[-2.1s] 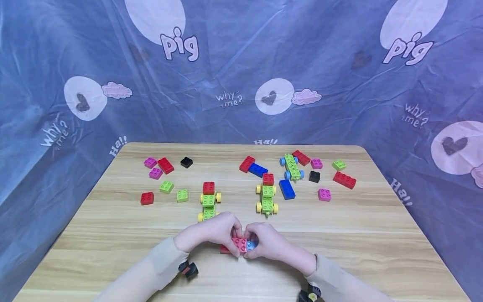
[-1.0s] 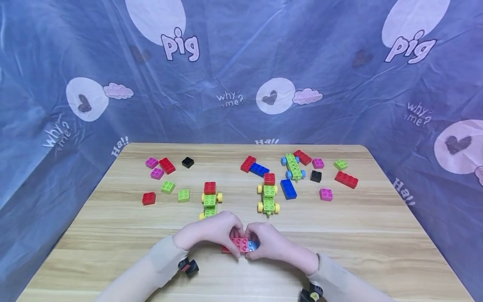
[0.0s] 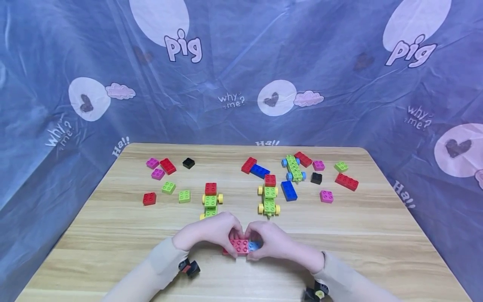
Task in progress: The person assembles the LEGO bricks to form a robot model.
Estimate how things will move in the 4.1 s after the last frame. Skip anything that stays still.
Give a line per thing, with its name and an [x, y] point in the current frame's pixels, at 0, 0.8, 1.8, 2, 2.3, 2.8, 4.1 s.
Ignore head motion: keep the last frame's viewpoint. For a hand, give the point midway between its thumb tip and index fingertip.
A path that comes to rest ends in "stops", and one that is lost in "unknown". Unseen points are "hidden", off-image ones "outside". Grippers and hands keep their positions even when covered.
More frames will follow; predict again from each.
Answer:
right hand: [251, 252] [260, 201] [260, 154] [259, 153] [258, 152] [260, 159] [259, 162]

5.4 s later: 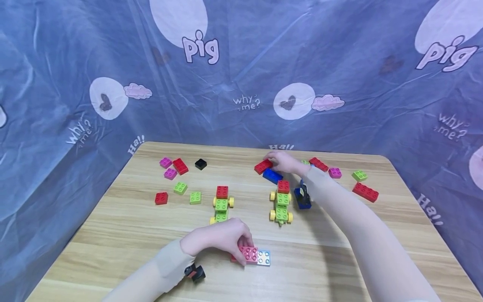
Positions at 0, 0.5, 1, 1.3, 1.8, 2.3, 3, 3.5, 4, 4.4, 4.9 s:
long red brick: [263, 166] [265, 165] [269, 164] [272, 164] [273, 164] [275, 162] [287, 153] [290, 164] [281, 201] [278, 227] [272, 245]
right hand: [273, 165] [272, 165] [278, 164] [280, 164] [276, 164] [278, 163] [289, 153] [293, 163] [282, 202] [278, 230] [274, 252]

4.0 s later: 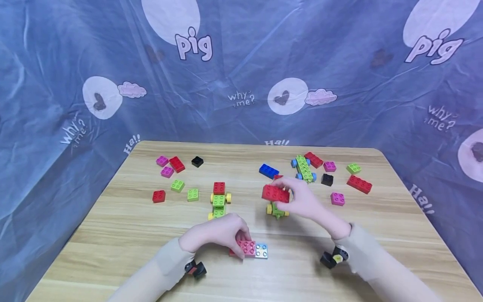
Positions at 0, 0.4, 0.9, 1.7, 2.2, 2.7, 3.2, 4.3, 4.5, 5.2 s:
long red brick: [276, 195] [274, 219] [269, 238] [266, 247] stops
right hand: [277, 196] [274, 223] [271, 244] [269, 255] [265, 254] stops

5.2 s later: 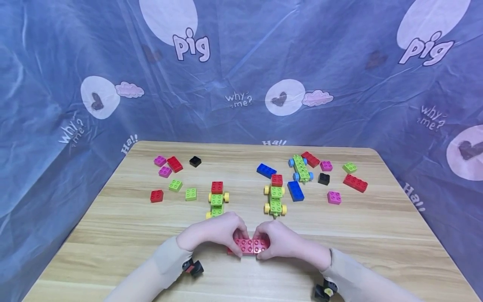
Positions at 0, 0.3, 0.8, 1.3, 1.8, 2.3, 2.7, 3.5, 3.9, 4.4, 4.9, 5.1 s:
red and blue brick assembly: [245, 246] [245, 246] [243, 246] [243, 246] [242, 229] [241, 217] [239, 209] [236, 194] [236, 187] [233, 181] stops
long red brick: [262, 246] [262, 246] [260, 245] [258, 246] [260, 231] [259, 218] [257, 210] [254, 194] [253, 188] [249, 181] stops
left hand: [249, 252] [249, 252] [242, 253] [242, 252] [246, 235] [246, 222] [244, 213] [238, 194] [230, 184] [225, 185] stops
right hand: [260, 254] [261, 253] [254, 254] [252, 254] [255, 238] [252, 223] [247, 213] [244, 197] [242, 191] [239, 185] stops

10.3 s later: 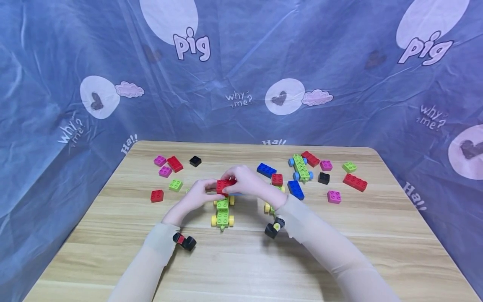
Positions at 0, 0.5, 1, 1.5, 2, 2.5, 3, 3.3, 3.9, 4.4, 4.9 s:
left hand: [229, 192] [229, 192] [229, 192] [229, 193] [229, 192] [229, 192] [229, 192] [229, 191] [233, 178] [245, 174] [256, 178]
right hand: [226, 188] [225, 188] [225, 188] [225, 188] [225, 188] [225, 189] [225, 188] [226, 183] [250, 169] [272, 166] [283, 172]

